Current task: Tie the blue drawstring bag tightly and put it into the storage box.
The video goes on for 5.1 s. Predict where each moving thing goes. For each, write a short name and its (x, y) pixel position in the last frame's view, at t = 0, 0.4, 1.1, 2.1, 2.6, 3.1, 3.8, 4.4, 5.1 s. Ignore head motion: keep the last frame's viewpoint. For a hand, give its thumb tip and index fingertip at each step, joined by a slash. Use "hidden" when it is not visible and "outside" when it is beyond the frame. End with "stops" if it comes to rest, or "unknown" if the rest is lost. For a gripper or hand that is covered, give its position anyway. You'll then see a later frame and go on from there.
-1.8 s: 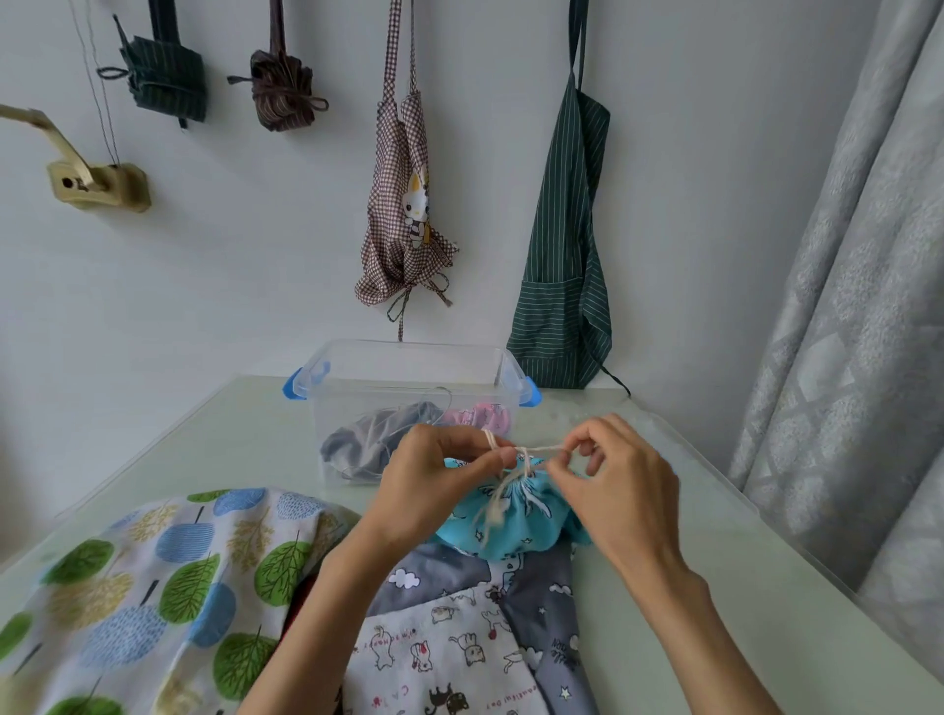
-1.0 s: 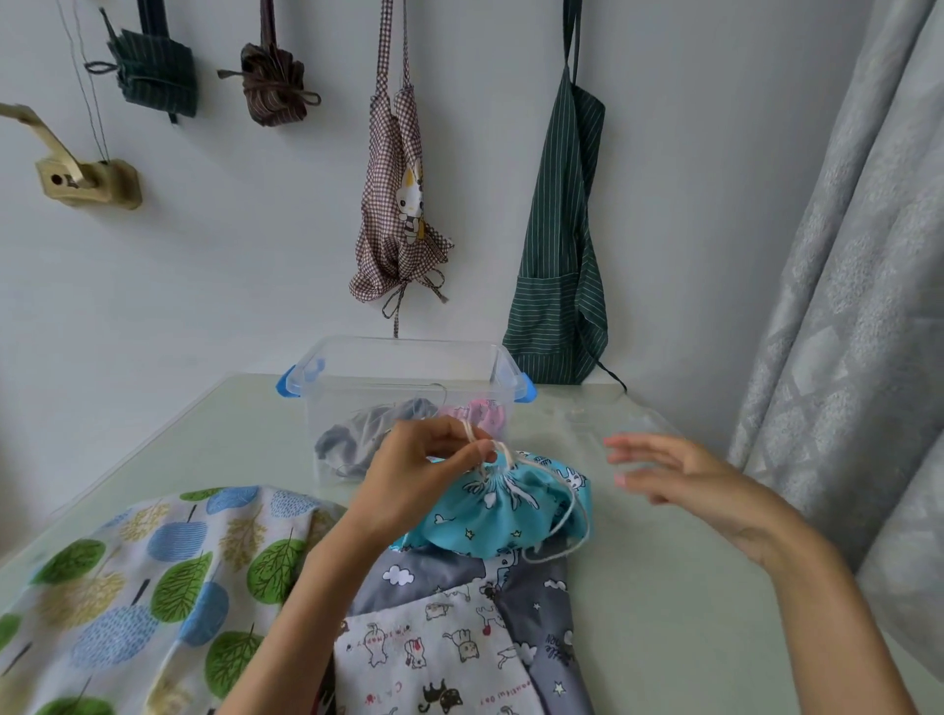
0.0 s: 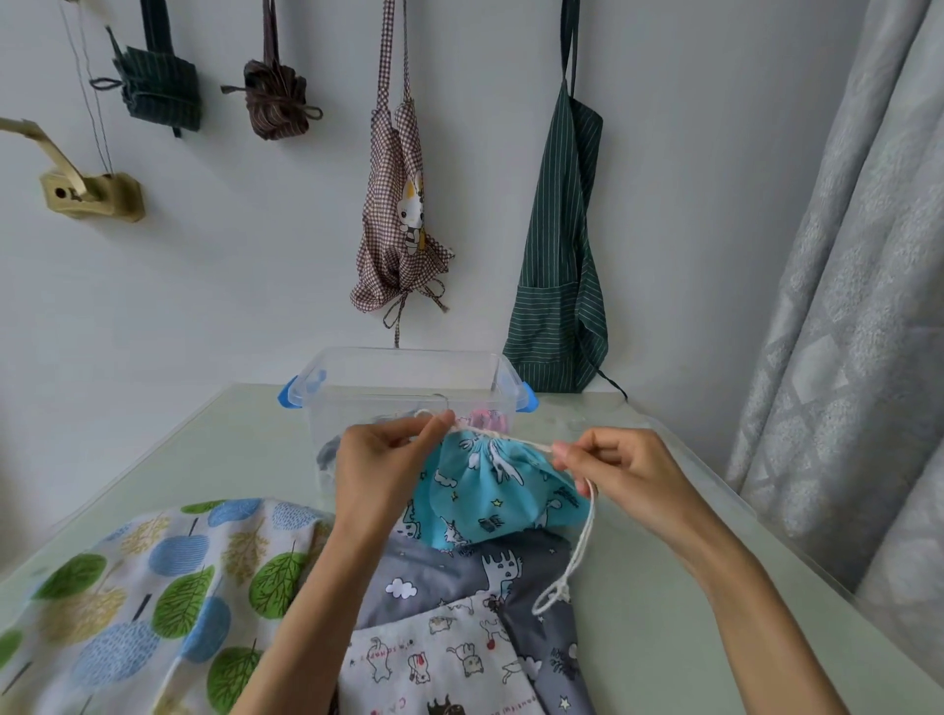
blue unicorn-print drawstring bag: (490, 491) (478, 493) (516, 558) (511, 547) (509, 539) (512, 551) (526, 550) (515, 532) (517, 528)
left hand: (455, 408)/(459, 425) (440, 390)/(465, 398) (548, 545)/(572, 568) (510, 469)/(521, 490) (522, 488)/(514, 476) (522, 499)/(524, 486) (533, 467)/(523, 467) (519, 435)/(532, 443) (515, 445)/(517, 467)
right hand: (550, 441)/(554, 472) (533, 465)/(541, 493) (565, 447)/(586, 488) (548, 487)/(551, 492) (540, 473)/(531, 476) (517, 492)/(512, 488) (533, 478)/(515, 472) (548, 437)/(545, 449) (591, 418)/(627, 490)

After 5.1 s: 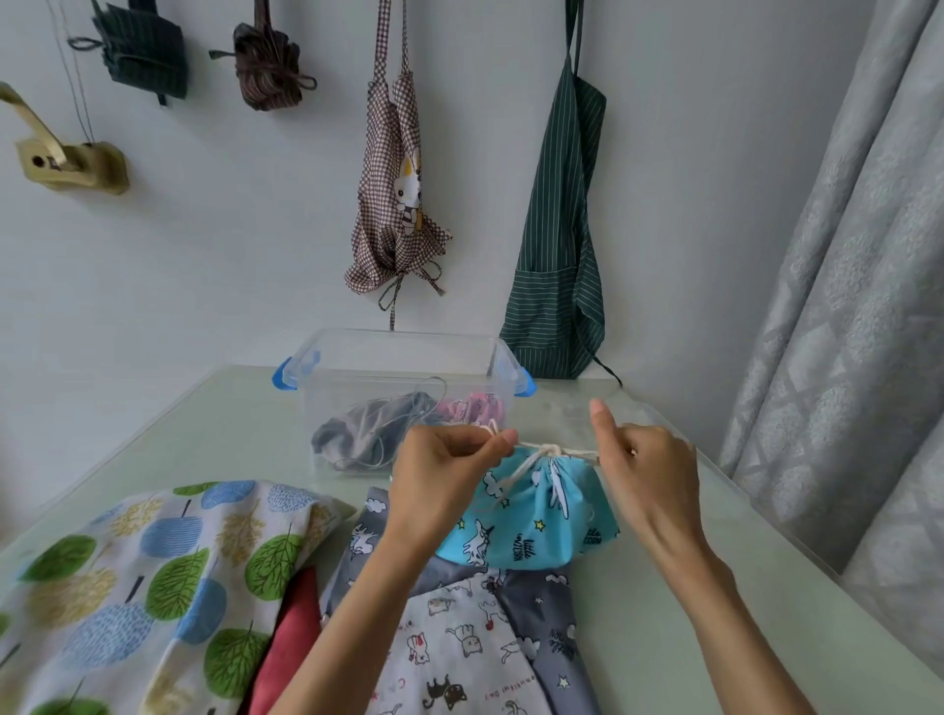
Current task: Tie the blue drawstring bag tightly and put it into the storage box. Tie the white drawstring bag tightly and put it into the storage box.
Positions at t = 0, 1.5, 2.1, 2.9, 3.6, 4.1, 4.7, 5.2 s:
blue unicorn-print drawstring bag: (528, 509) (505, 382) (440, 231) (428, 413) stops
white cat-print drawstring bag: (454, 653) (454, 653) (454, 653) (454, 653) (509, 578) (522, 589) (509, 580) (494, 562)
left hand: (517, 427)/(519, 450) (456, 330)/(450, 319) (389, 200)/(391, 194) (441, 383)/(443, 372) (482, 512)/(487, 450) (517, 632)/(496, 597) (440, 598)/(432, 601) (373, 582)/(374, 542)
right hand: (593, 401)/(628, 473) (576, 380)/(571, 372) (517, 242)/(513, 233) (494, 403)/(482, 389) (521, 541)/(522, 495) (598, 632)/(584, 595) (625, 565)/(621, 587) (648, 603)/(647, 573)

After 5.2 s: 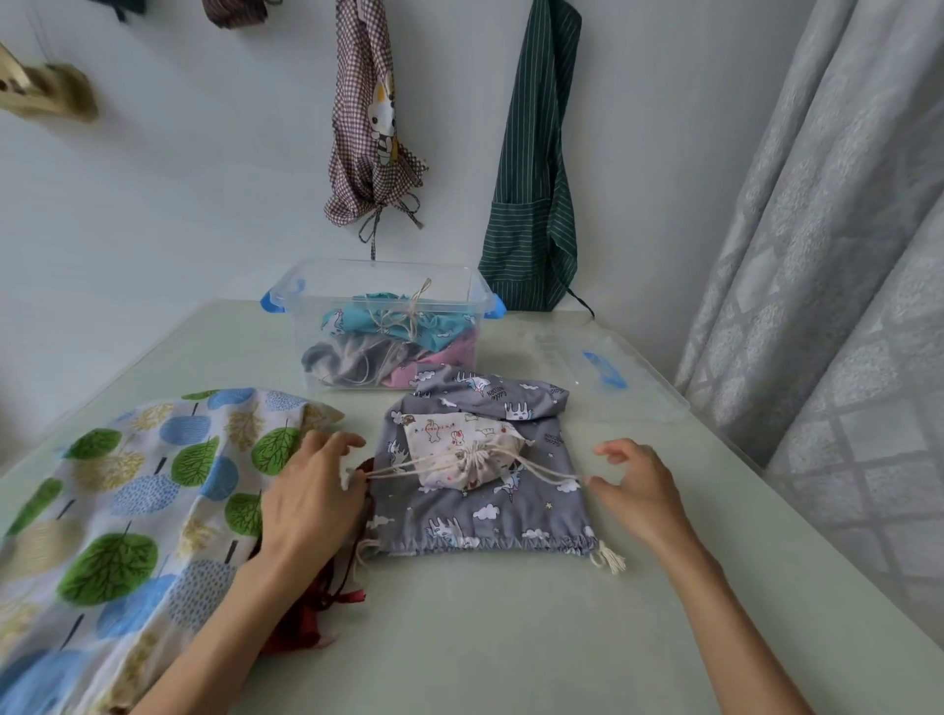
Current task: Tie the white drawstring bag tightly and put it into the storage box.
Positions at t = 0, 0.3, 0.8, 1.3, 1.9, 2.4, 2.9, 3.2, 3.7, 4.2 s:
white cat-print drawstring bag: (462, 448) (464, 447) (459, 452) (457, 456) (463, 416) (486, 417) (478, 357) (485, 387) (507, 423) (509, 433)
left hand: (360, 463)/(360, 434) (438, 474)/(435, 443) (415, 469)/(404, 478) (409, 480)/(387, 520) (428, 381)/(444, 387) (428, 326)/(452, 330) (433, 298)/(451, 297) (455, 320)/(464, 325) (539, 439)/(546, 448) (522, 401)/(533, 430)
right hand: (588, 478)/(590, 457) (508, 477)/(518, 460) (501, 477)/(507, 498) (476, 494)/(491, 515) (499, 422)/(496, 433) (520, 355)/(514, 361) (526, 335)/(519, 340) (505, 405)/(514, 418) (520, 367)/(559, 404) (535, 368)/(513, 354)

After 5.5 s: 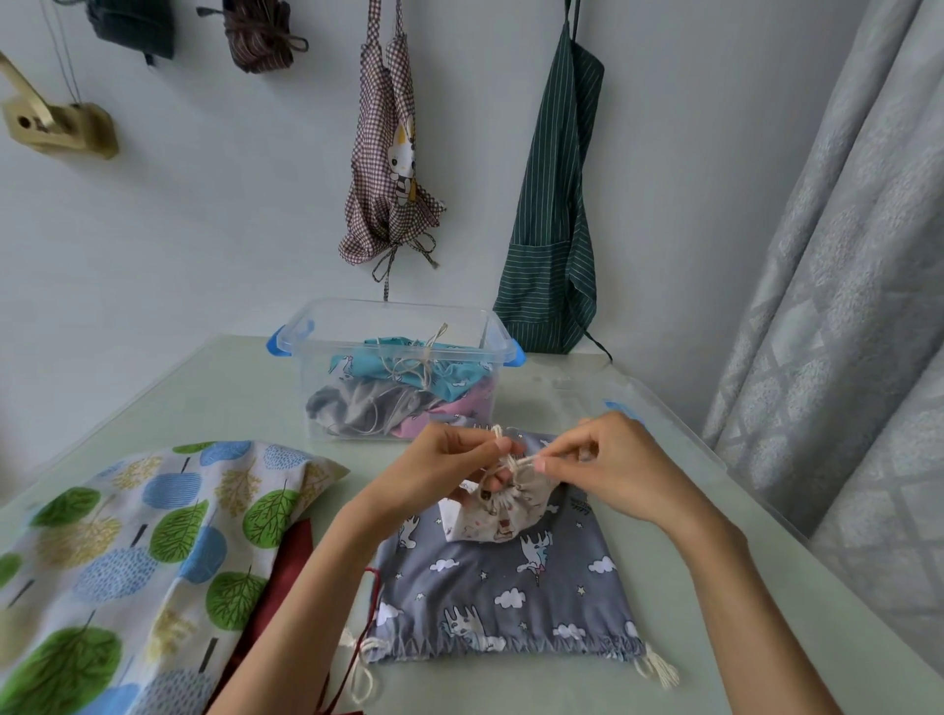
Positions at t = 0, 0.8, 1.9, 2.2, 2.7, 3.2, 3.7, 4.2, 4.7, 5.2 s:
white cat-print drawstring bag: (499, 501) (497, 498) (503, 497) (507, 494) (499, 451) (469, 493) (489, 500) (486, 532) (481, 532) (489, 521)
left hand: (512, 440)/(530, 454) (509, 452)/(516, 441) (513, 444)/(512, 436) (509, 436)/(514, 434) (462, 370)/(476, 375) (454, 390)/(477, 397) (478, 369)/(505, 377) (546, 466)/(571, 490) (531, 443)/(526, 485) (523, 448)/(531, 452)
right hand: (526, 461)/(527, 465) (528, 457)/(524, 452) (524, 435)/(518, 445) (538, 421)/(561, 452) (577, 387)/(612, 430) (525, 469)/(565, 496) (547, 448)/(580, 479) (555, 409)/(586, 452) (538, 479)/(521, 426) (560, 443)/(560, 455)

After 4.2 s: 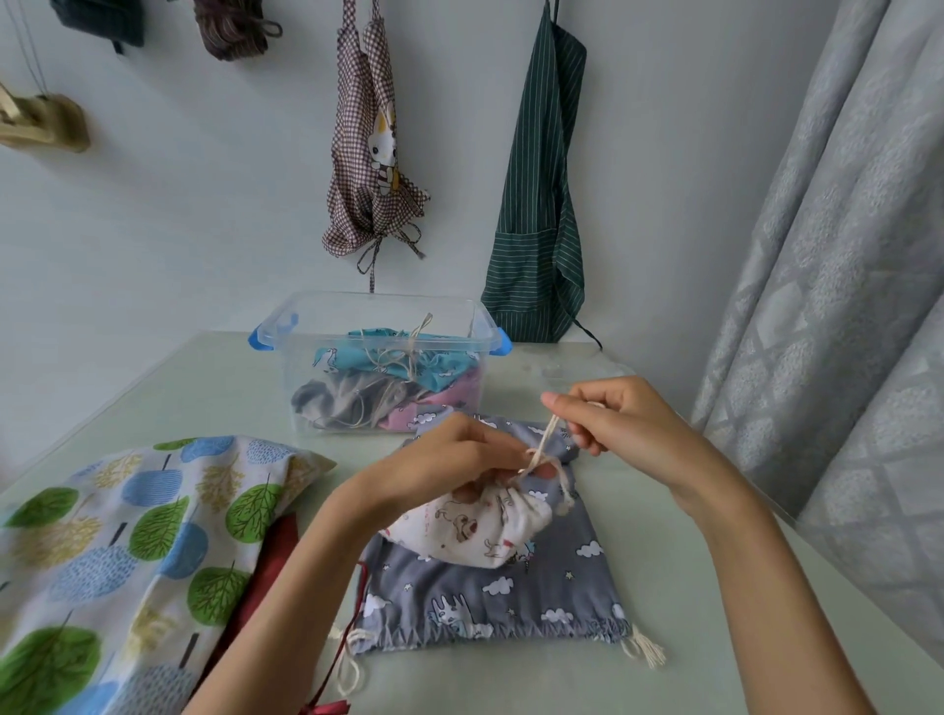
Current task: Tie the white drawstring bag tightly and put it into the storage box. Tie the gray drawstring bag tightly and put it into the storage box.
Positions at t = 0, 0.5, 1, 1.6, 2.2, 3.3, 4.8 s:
white cat-print drawstring bag: (469, 519) (465, 519) (472, 508) (457, 512) (461, 504) (468, 494) (430, 319)
left hand: (528, 452)/(554, 475) (514, 429)/(509, 471) (505, 434)/(513, 439) (486, 456)/(482, 434) (489, 415)/(478, 401) (478, 429)/(472, 410) (399, 326)/(385, 347)
right hand: (536, 394)/(568, 436) (520, 465)/(503, 413) (542, 428)/(541, 441) (496, 436)/(472, 431) (488, 431)/(484, 433) (536, 414)/(535, 421) (436, 315)/(460, 355)

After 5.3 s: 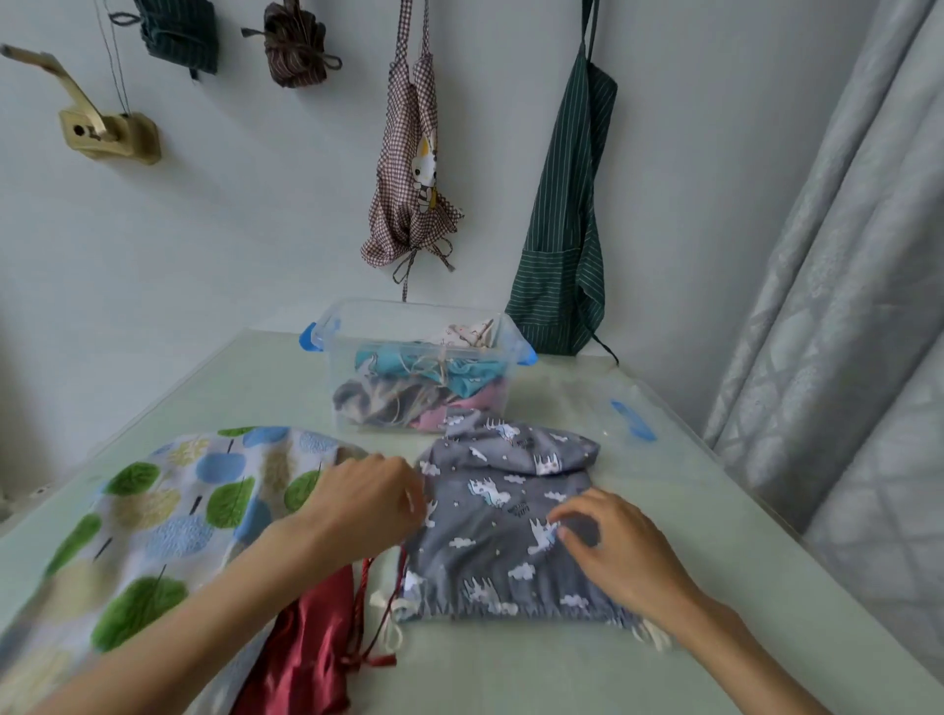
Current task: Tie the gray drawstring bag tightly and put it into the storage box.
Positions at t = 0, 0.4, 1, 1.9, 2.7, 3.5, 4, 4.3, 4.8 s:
gray unicorn-print drawstring bag: (504, 523) (504, 507) (518, 503) (518, 486) (528, 478) (536, 491) (517, 486) stops
left hand: (427, 499)/(428, 504) (435, 593)/(428, 552) (388, 553)/(385, 537) (352, 514)/(334, 509) (527, 542)/(505, 552) (543, 558)/(530, 523) (529, 562)/(509, 583) (489, 569)/(473, 598) (505, 546)/(503, 551)
right hand: (555, 525)/(543, 522) (605, 618)/(614, 592) (649, 599)/(644, 589) (791, 605)/(776, 607) (646, 562)/(675, 601) (646, 620)/(646, 598) (591, 600)/(598, 638) (571, 620)/(579, 652) (568, 600)/(566, 528)

